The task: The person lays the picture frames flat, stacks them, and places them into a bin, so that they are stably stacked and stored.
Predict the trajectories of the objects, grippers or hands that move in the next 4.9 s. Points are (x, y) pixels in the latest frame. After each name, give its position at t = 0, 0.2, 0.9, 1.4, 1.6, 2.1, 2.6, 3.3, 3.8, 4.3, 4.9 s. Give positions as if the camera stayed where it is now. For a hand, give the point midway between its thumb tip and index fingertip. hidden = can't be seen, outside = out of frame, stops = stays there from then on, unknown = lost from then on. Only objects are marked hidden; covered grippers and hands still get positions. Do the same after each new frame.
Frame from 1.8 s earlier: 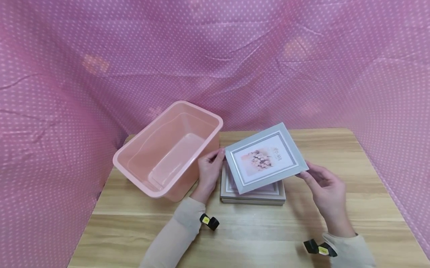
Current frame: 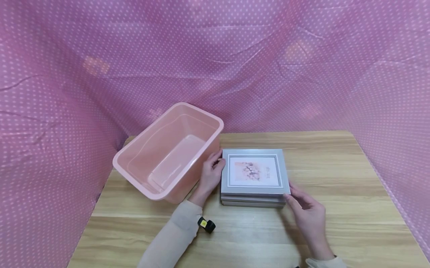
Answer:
left hand: (221, 153) (221, 154) (221, 158) (221, 159) (221, 159) (220, 159) (218, 162) (218, 164) stops
right hand: (282, 192) (281, 193) (279, 197) (282, 194) (282, 194) (286, 184) (290, 170) (284, 162) (278, 166) stops

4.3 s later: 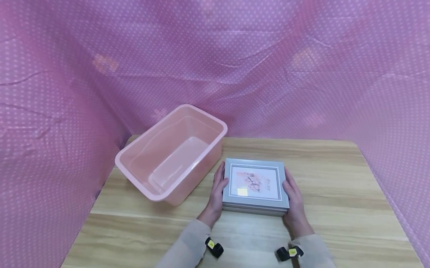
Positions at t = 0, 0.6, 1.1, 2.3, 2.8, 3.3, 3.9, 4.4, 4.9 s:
silver picture frame with flower print: (255, 182) (256, 181) (256, 182) (257, 181) (257, 176) (256, 168) (254, 155) (244, 146) (217, 137)
stack of picture frames: (255, 210) (256, 209) (256, 211) (256, 213) (256, 210) (256, 204) (254, 194) (247, 188) (222, 177)
left hand: (221, 169) (221, 168) (222, 167) (224, 170) (221, 165) (219, 159) (212, 146) (201, 139) (173, 132)
right hand: (281, 172) (283, 171) (284, 172) (286, 174) (287, 168) (288, 160) (286, 144) (279, 132) (248, 120)

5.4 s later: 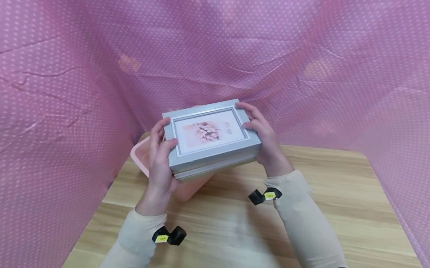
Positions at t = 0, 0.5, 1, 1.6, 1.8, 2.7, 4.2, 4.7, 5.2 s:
silver picture frame with flower print: (208, 131) (194, 129) (189, 128) (181, 128) (180, 128) (179, 128) (179, 133) (180, 136) (181, 138)
stack of picture frames: (216, 166) (204, 162) (199, 161) (194, 158) stops
left hand: (169, 129) (156, 129) (152, 129) (149, 132) (150, 133) (150, 135) (151, 139) (158, 141) (159, 142)
right hand: (236, 114) (219, 110) (211, 110) (202, 109) (201, 108) (197, 108) (193, 114) (191, 119) (191, 122)

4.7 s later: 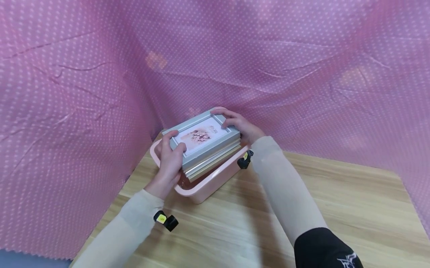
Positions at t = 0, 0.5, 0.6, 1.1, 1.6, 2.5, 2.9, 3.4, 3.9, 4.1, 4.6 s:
silver picture frame with flower print: (201, 136) (201, 138) (202, 139) (203, 141) (204, 142) (211, 160) stops
left hand: (179, 140) (179, 141) (180, 142) (182, 145) (186, 144) (188, 142) (188, 140) (190, 145) (187, 149) (188, 152) (194, 149)
right hand: (213, 120) (212, 123) (212, 123) (212, 125) (211, 126) (211, 131) (217, 123) (235, 128) (257, 138) (262, 143) (281, 152)

